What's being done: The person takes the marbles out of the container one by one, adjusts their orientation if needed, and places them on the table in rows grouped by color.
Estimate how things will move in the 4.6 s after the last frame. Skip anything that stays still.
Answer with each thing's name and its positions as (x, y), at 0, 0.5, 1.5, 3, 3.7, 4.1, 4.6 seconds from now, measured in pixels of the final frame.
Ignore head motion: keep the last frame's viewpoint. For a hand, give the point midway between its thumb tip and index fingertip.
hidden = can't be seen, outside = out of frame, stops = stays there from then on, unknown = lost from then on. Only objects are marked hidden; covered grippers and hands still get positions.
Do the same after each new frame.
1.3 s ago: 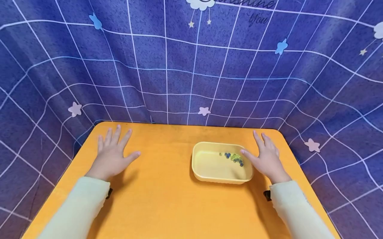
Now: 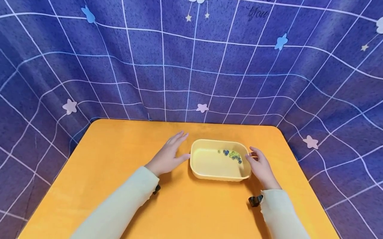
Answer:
left hand: (185, 144) (205, 141) (220, 145) (218, 150) (215, 153) (216, 155) (219, 154)

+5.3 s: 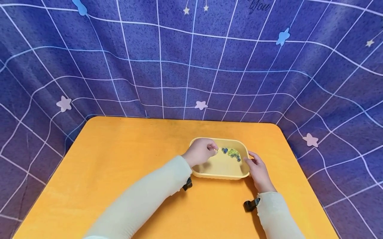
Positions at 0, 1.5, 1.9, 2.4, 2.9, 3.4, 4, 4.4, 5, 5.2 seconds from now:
dark yellow-green glass marble: (216, 151) (149, 150) (160, 153) (171, 152) (178, 154) (181, 156) stops
left hand: (213, 151) (145, 149) (156, 153) (168, 151) (175, 153) (177, 155) (177, 157) (177, 157) (176, 155) (177, 151)

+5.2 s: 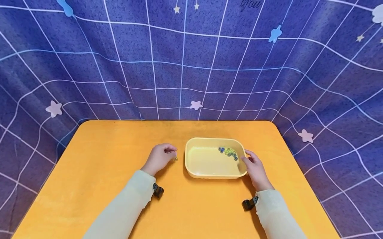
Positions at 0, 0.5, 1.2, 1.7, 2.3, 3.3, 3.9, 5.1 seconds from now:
left hand: (173, 152) (202, 148) (225, 151) (226, 149) (224, 151) (223, 154) (221, 155) (210, 145)

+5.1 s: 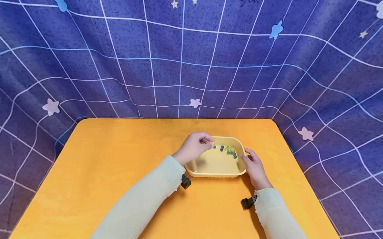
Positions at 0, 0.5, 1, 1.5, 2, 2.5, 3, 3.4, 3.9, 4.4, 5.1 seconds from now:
yellow glass marble: (213, 143) (186, 148) (170, 147) (167, 156) stops
left hand: (210, 144) (182, 147) (167, 147) (164, 155) (164, 157) (164, 157) (165, 157) (164, 156) (170, 151) (211, 151) (225, 146)

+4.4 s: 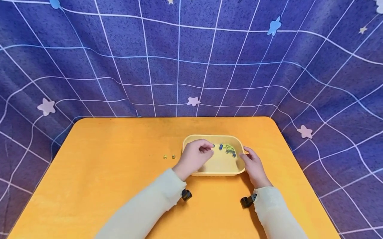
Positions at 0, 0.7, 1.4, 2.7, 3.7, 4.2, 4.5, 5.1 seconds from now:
yellow glass marble: hidden hidden hidden hidden (230, 142) (217, 142) (204, 147) (168, 148)
left hand: (210, 151) (224, 145) (221, 147) (220, 150) (226, 143) (213, 142) (200, 147) (165, 148)

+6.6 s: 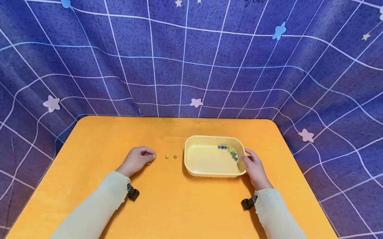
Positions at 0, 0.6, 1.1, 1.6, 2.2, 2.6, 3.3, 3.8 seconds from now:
left hand: (151, 156) (152, 157) (152, 157) (152, 153) (185, 152) (211, 153) (232, 148) (227, 150)

